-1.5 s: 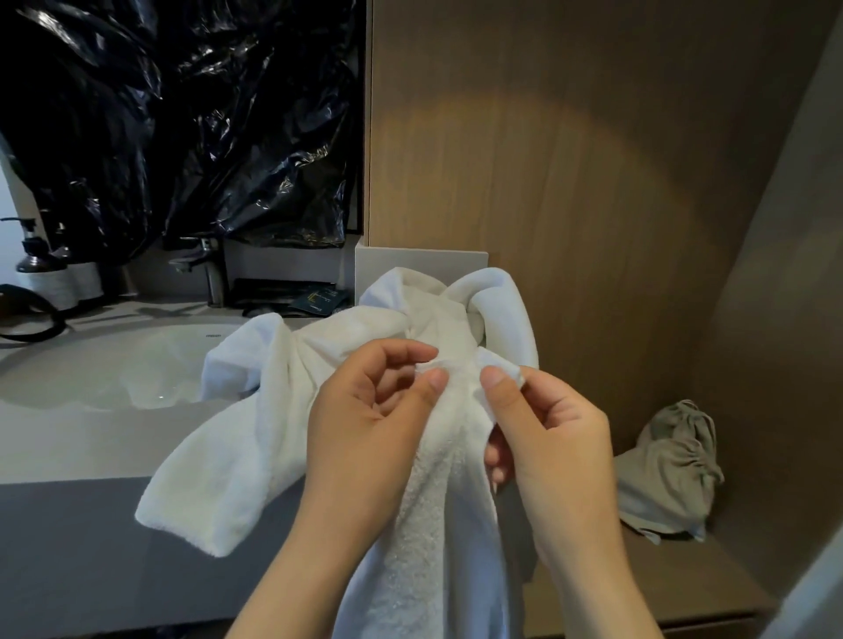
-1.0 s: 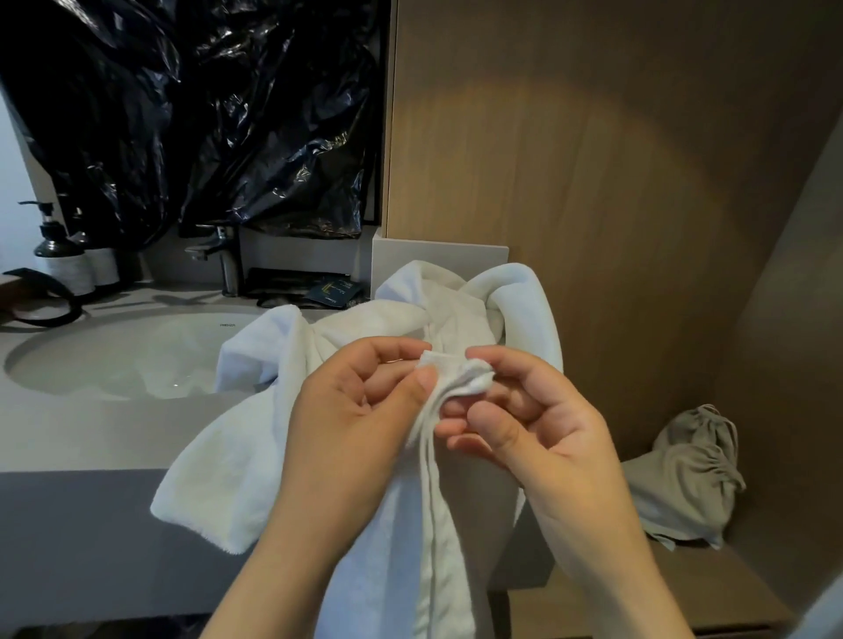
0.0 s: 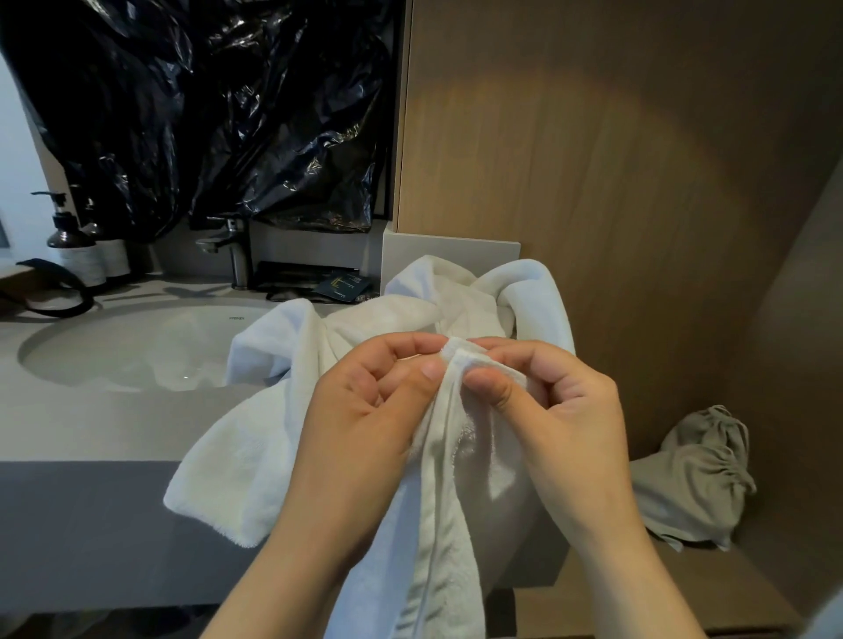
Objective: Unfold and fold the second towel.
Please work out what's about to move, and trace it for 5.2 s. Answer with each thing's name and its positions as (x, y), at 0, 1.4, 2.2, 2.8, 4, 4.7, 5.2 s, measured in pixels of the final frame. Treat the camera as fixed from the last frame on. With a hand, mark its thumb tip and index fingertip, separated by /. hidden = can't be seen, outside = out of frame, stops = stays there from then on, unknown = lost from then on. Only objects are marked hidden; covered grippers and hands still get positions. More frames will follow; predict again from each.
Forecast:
white hand towel: (435, 514) (461, 424) (460, 359) (468, 351) (451, 348) (424, 411) (418, 410)
left hand: (446, 357)/(455, 342) (347, 266)/(361, 271) (434, 192)/(446, 200) (461, 233)/(445, 214) (353, 301)/(306, 325) (366, 332)/(330, 349) (295, 289)/(315, 367)
right hand: (472, 373)/(465, 364) (557, 283)/(580, 287) (530, 220)/(537, 209) (485, 173)/(494, 198) (623, 159)/(633, 197) (461, 327)/(459, 310) (450, 349)/(444, 343)

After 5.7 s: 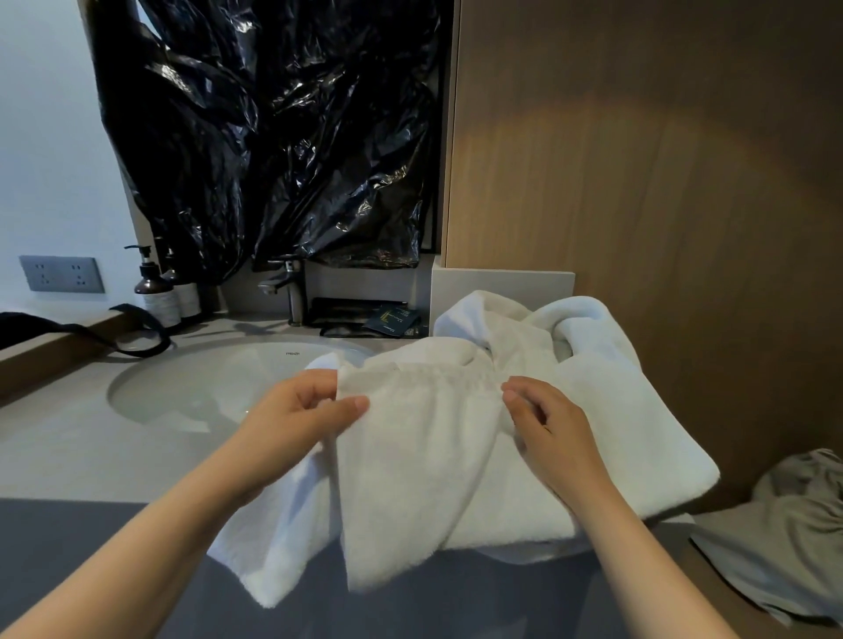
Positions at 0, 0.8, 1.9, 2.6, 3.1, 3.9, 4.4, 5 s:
white hand towel: (474, 468) (475, 468) (472, 472) (464, 461) (459, 459) (461, 458) (488, 462) (490, 472)
left hand: (368, 398)/(379, 410) (358, 544)/(374, 511) (331, 447)/(342, 478) (319, 391)/(302, 433) (307, 361)/(306, 403) (316, 360)/(295, 367) (394, 382)/(376, 390) (500, 360)/(477, 368)
right hand: (510, 392)/(501, 384) (510, 391)/(496, 398) (480, 397)/(469, 375) (467, 363)/(476, 372) (471, 366)/(453, 371) (549, 380)/(560, 344) (613, 392)/(629, 402) (612, 387)/(613, 390)

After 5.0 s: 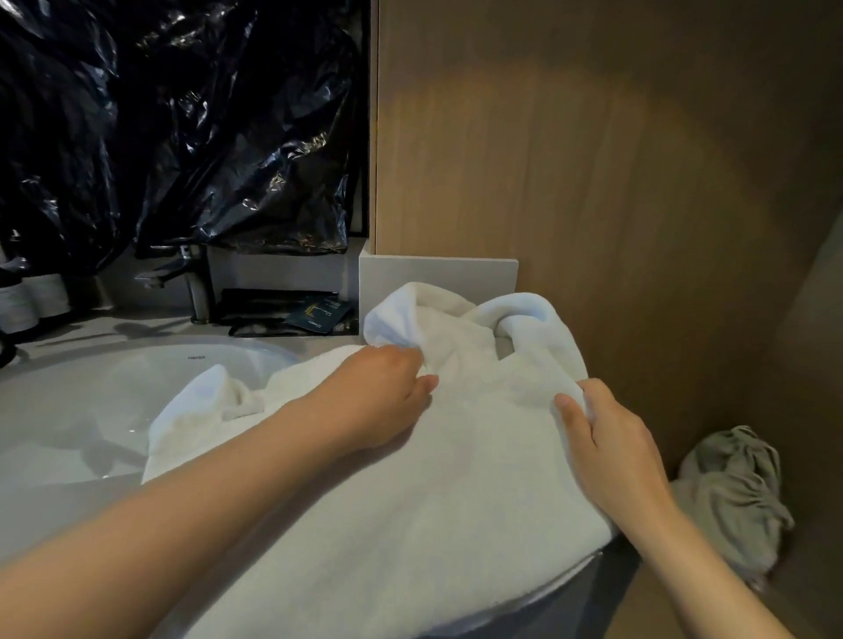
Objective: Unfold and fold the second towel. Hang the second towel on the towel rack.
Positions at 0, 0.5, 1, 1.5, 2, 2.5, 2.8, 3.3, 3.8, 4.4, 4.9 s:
white hand towel: (421, 507) (442, 488) (530, 292) outside hidden hidden hidden outside outside outside outside
left hand: (433, 371)/(405, 382) (482, 374)/(461, 387) (553, 181)/(547, 205) outside unknown
right hand: (558, 397)/(559, 398) (568, 378)/(563, 382) (705, 137)/(692, 171) unknown

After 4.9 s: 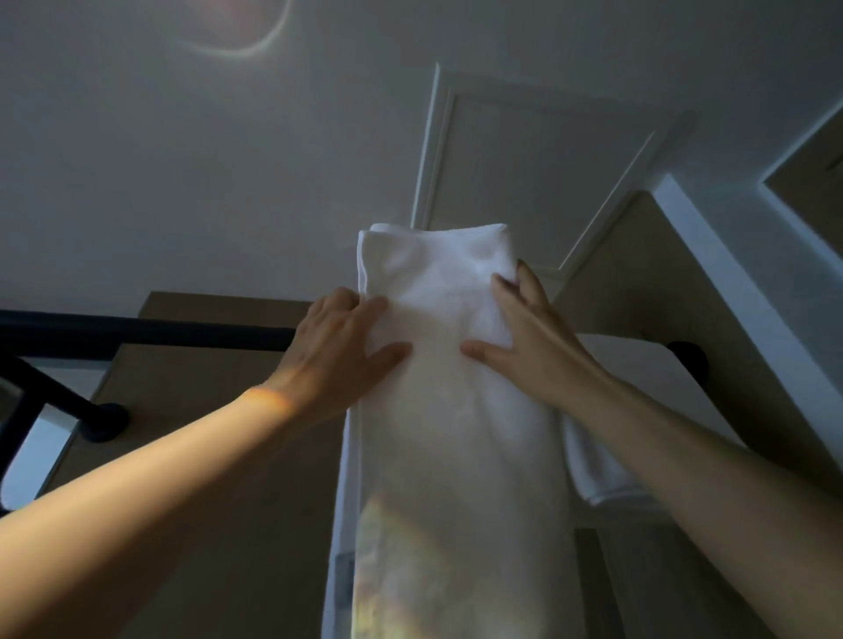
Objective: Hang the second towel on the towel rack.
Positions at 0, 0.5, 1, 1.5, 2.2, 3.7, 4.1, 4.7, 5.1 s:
white hand towel: (454, 455) (450, 475) (439, 485) (451, 497) (443, 494) (417, 421) stops
left hand: (406, 345)/(384, 304) (410, 331)/(372, 329) (388, 316)/(349, 336) (365, 389)/(341, 362) (365, 373)/(368, 383) (369, 440)/(374, 466) (353, 430)/(365, 453) (345, 494)/(359, 469) (344, 497)/(352, 477)
right hand: (461, 347)/(492, 277) (458, 330)/(492, 353) (456, 314)/(476, 326) (433, 347)/(439, 327) (511, 424)/(502, 438) (474, 406)/(473, 405) (488, 453)/(485, 471) (487, 495)/(475, 479) (491, 496)/(481, 488)

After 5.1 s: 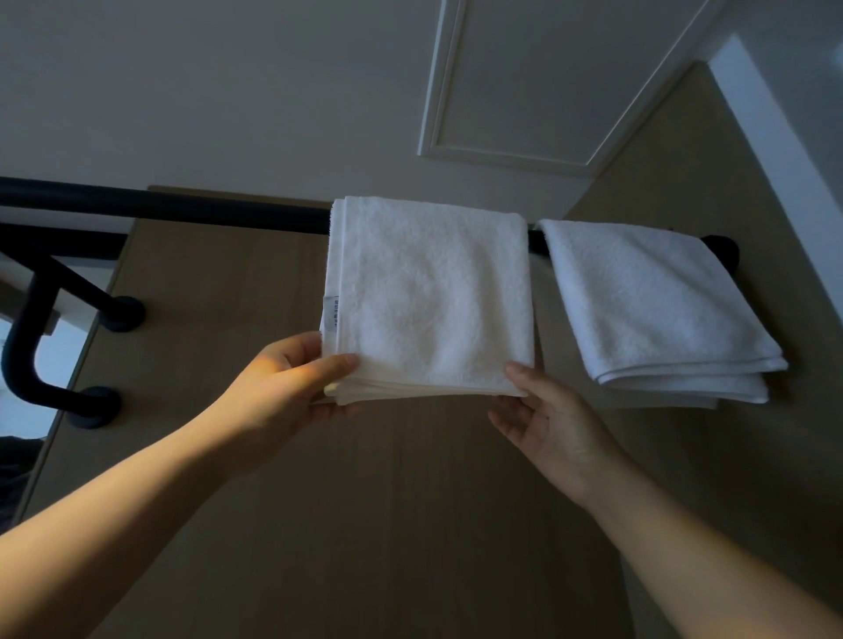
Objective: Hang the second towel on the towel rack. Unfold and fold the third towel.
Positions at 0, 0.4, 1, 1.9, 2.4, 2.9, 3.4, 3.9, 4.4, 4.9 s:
white hand towel: (429, 298) (439, 297) (468, 299) (475, 303) (476, 302) hidden hidden hidden hidden hidden
left hand: (362, 366)/(368, 353) (366, 364)/(371, 351) (401, 363)/(403, 353) (406, 368)/(398, 352) (425, 449)/(393, 403) outside unknown
right hand: (505, 371)/(496, 364) (522, 372)/(523, 378) (554, 367)/(570, 374) (557, 376)/(583, 393) (557, 427)/(563, 424) outside unknown

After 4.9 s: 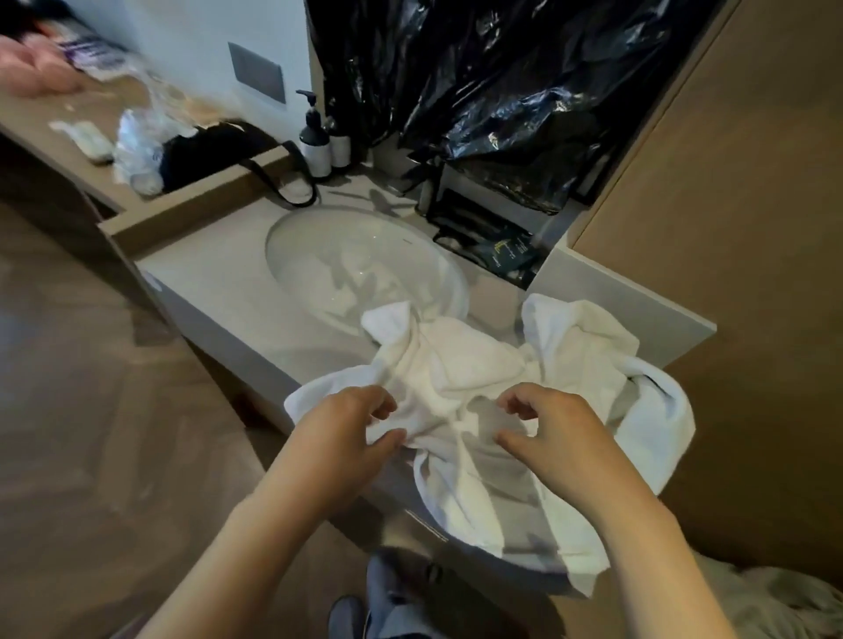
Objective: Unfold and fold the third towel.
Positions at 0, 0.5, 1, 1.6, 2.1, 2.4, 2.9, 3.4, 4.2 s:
white hand towel: (415, 369) (415, 369) (415, 369) (415, 369) (415, 369) (380, 390) (378, 397) (374, 397) (353, 417)
left hand: (407, 424)/(401, 400) (383, 344)/(375, 333) (407, 317)/(407, 308) (467, 363)/(477, 341) (463, 395)/(468, 363) (425, 445)/(443, 393) (420, 421)/(414, 411) (407, 389)/(390, 395) (350, 374)/(366, 377)
right hand: (492, 427)/(493, 400) (460, 349)/(455, 328) (472, 334)/(474, 322) (511, 399)/(521, 381) (482, 417)/(506, 400) (459, 454)/(483, 429) (467, 451)/(485, 422) (445, 444)/(459, 422) (424, 388)/(443, 361)

